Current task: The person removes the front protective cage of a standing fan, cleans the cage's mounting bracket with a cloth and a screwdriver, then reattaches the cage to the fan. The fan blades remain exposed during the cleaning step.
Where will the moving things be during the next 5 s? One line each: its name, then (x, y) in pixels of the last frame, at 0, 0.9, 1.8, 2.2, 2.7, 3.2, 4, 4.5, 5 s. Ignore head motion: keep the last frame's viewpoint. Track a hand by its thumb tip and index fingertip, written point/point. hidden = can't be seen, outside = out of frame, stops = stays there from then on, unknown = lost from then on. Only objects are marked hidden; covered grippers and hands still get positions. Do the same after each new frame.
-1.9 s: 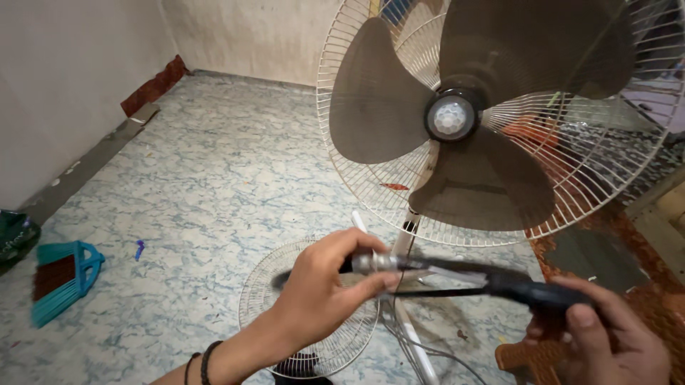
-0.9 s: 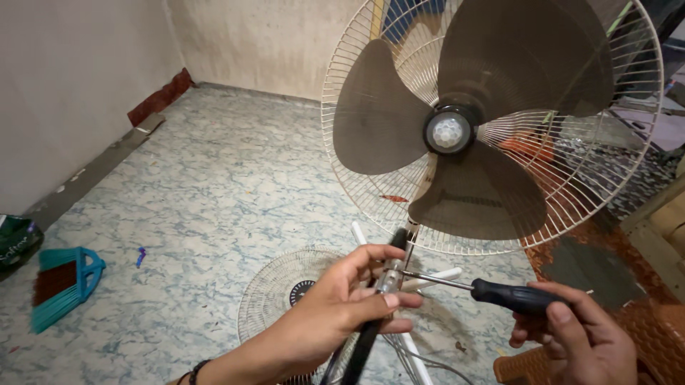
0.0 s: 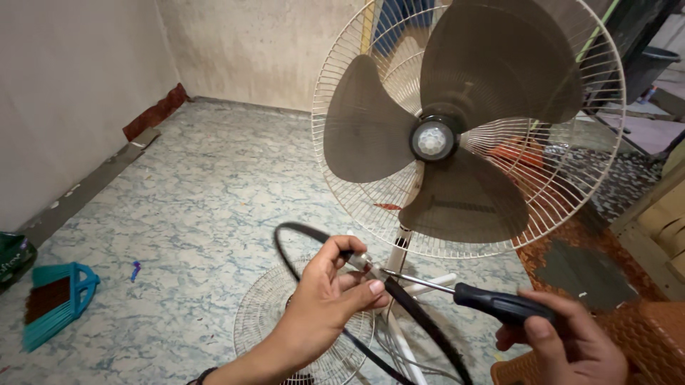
black fan guard ring with clamp: (372, 310) (395, 327) (372, 296) (372, 313) (372, 299) (374, 304) (369, 306) (348, 292) (368, 313)
black-handled screwdriver: (471, 297) (468, 298) (460, 303) (460, 300) (462, 305) (460, 302) (456, 310) (464, 328) (477, 296)
left hand: (375, 284)/(366, 253) (378, 280)/(370, 258) (379, 282)/(368, 256) (379, 280)/(368, 256) (382, 283)/(370, 259) (383, 283)/(372, 259) (386, 282)/(374, 259) (392, 294)/(380, 269) (434, 325)/(420, 293)
right hand: (534, 313)/(530, 297) (528, 317)/(525, 300) (493, 332)/(496, 301) (506, 331)/(498, 302) (492, 334)/(498, 325) (499, 335)/(502, 332) (486, 328)/(480, 306) (482, 326)/(468, 325) (443, 324)/(451, 309)

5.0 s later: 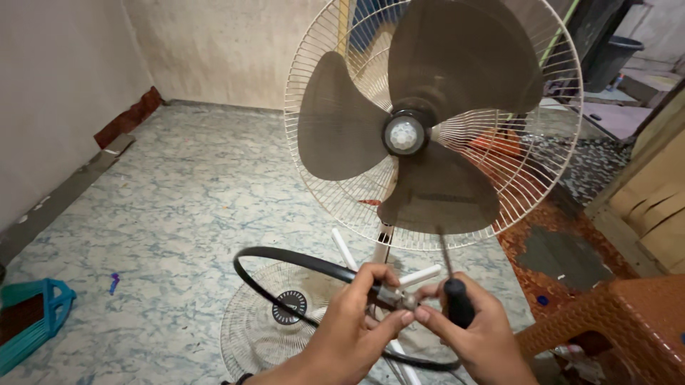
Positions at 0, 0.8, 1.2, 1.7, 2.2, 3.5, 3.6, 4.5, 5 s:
black fan guard ring with clamp: (348, 308) (385, 330) (374, 346) (355, 335) (331, 327) (325, 350) (322, 352) (301, 340) (301, 350)
black-handled screwdriver: (454, 283) (454, 297) (451, 292) (423, 272) (392, 281) (377, 278) (380, 284) (414, 291) (400, 299)
black cloth: hidden hidden outside outside outside (217, 321) (220, 317) (314, 369) (314, 331)
left hand: (410, 314)/(396, 285) (403, 317)/(408, 302) (392, 309)/(397, 301) (285, 305)/(279, 310) outside/(285, 375) (259, 320)/(257, 316) (295, 323)/(290, 315) (335, 353)/(328, 343) (334, 331)/(353, 320)
right hand: (422, 314)/(429, 298) (426, 324)/(437, 323) (423, 319)/(440, 320) (399, 300)/(415, 299) (370, 310)/(383, 310) (352, 311)/(365, 307) (355, 317)/(367, 313) (377, 320)/(401, 320) (367, 332)/(389, 329)

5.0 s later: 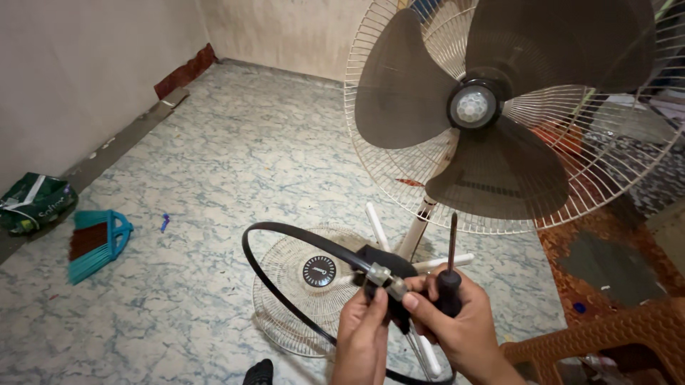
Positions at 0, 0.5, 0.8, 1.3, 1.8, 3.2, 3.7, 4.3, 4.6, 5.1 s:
black fan guard ring with clamp: (348, 304) (361, 279) (364, 289) (367, 283) (386, 280) (379, 282) (359, 270) (393, 284) (377, 290) (377, 276)
black-handled screwdriver: (449, 273) (453, 284) (449, 273) (455, 275) (446, 278) (443, 272) (413, 281) (422, 297) (430, 300) (482, 283)
black cloth: (385, 278) (386, 313) (391, 303) (387, 306) (360, 279) (388, 282) (371, 261) (356, 253) (364, 309) (287, 255)
left hand: (382, 291)/(402, 285) (394, 287)/(396, 291) (393, 288)/(400, 283) (408, 327)/(401, 311) (398, 310)/(398, 288) (391, 284)/(390, 277) (382, 279)/(378, 275) (397, 300)/(382, 283) (404, 344)/(394, 316) (333, 295)/(316, 264)
right hand: (412, 299)/(434, 300) (413, 302)/(437, 307) (413, 297)/(424, 295) (412, 297)/(431, 299) (411, 304)/(425, 295) (418, 309)/(413, 279) (389, 315)/(391, 293) (400, 324)/(412, 313) (406, 329)/(417, 309) (439, 302)/(462, 301)

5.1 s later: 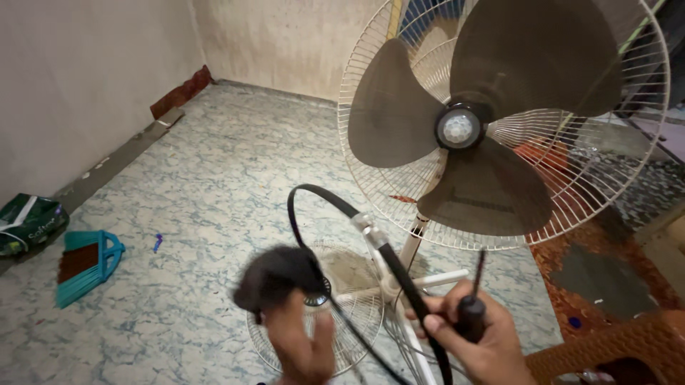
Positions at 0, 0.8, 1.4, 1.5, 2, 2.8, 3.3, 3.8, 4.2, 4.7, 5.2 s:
black fan guard ring with clamp: (370, 294) (376, 328) (363, 336) (362, 338) (366, 323) (352, 325) (353, 307) (357, 308) (374, 314) (388, 316) (399, 315)
black-handled screwdriver: (473, 299) (473, 281) (453, 288) (446, 296) (462, 279) (424, 314) (417, 316) (421, 313) (449, 282) (454, 271) (460, 272)
black cloth: (278, 278) (302, 266) (318, 284) (308, 284) (244, 323) (389, 324) (387, 333) (375, 341) (302, 352) (364, 374) (366, 318)
left hand: (326, 315)/(310, 284) (337, 283)/(340, 275) (344, 317)/(333, 302) (307, 320)/(298, 304) (236, 319)/(242, 297) (367, 328)/(389, 310) (367, 315)/(389, 310) (366, 311)/(375, 307) (306, 325)/(296, 331) (356, 351)/(351, 350) (359, 308)/(359, 305)
right hand: (432, 319)/(455, 318) (455, 320)/(459, 311) (417, 318)/(426, 311) (409, 320)/(419, 308) (423, 300)/(429, 300) (395, 326)/(417, 323) (390, 322)/(411, 321) (394, 319)/(413, 317) (419, 301)/(436, 304) (427, 288)/(442, 295) (433, 287)/(449, 295)

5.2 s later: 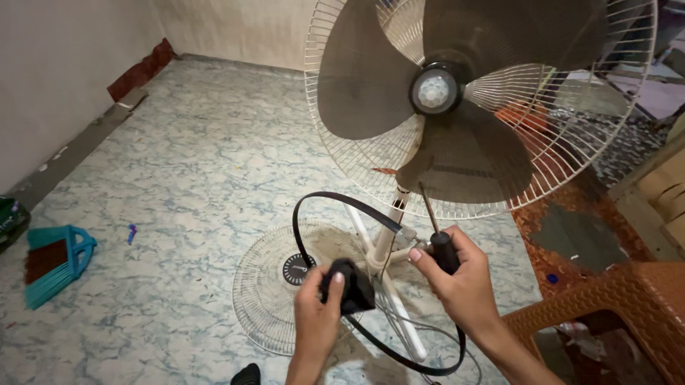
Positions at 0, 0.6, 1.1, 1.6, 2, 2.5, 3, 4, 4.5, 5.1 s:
black fan guard ring with clamp: (379, 283) (392, 272) (454, 286) (531, 301) (606, 329) (589, 316) (598, 323) (469, 152) (446, 113) (450, 107)
black-handled screwdriver: (439, 235) (480, 227) (533, 248) outside outside outside outside outside outside (646, 80)
black cloth: (349, 288) (448, 242) (485, 272) (633, 296) outside outside outside outside hidden hidden
left hand: (340, 279)/(340, 276) (459, 257)/(459, 225) (470, 229)/(480, 217) (535, 232)/(538, 225) (613, 256)/(614, 248) (620, 262)/(618, 254) (611, 254)/(599, 249) (355, 26)/(357, 9) (310, 44)/(298, 28) (320, 53)/(317, 43)
right hand: (412, 253)/(429, 260) (464, 247)/(463, 231) (510, 267)/(512, 257) (681, 298)/(679, 292) outside outside outside (683, 54)/outside (646, 66)/(653, 66) (607, 75)/(626, 68)

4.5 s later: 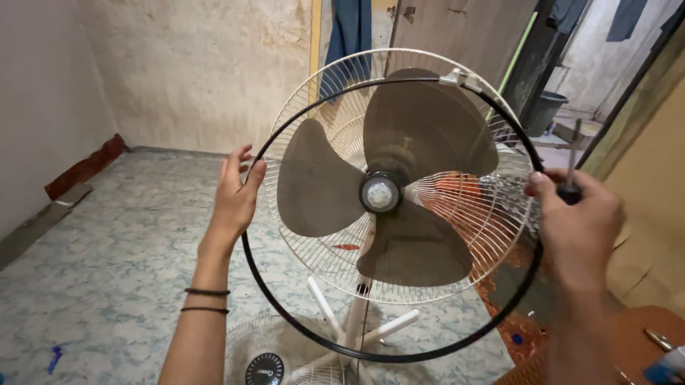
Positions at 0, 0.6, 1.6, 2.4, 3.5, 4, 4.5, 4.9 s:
black fan guard ring with clamp: (394, 217) (396, 210) (404, 224) (409, 234) (405, 207) (403, 199) (402, 190) (403, 189)
black-handled screwdriver: (570, 176) (544, 183) (562, 179) (575, 181) (581, 173) stops
standing fan with dark blades: (380, 194) (386, 199) (388, 210) (391, 216) (390, 221) (391, 224) stops
left hand: (265, 164)/(253, 148) (275, 170)/(272, 158) (264, 201)/(258, 178) (258, 211)/(254, 187) (255, 188)/(252, 166) (256, 171)/(258, 156) (248, 172)/(259, 168) (248, 171)/(259, 165)
right hand: (540, 176)/(545, 175) (515, 180)/(527, 173) (533, 182)/(535, 172) (546, 189)/(545, 180) (544, 175)/(545, 168) (547, 169)/(555, 166) (547, 171)/(551, 166) (544, 170)/(550, 164)

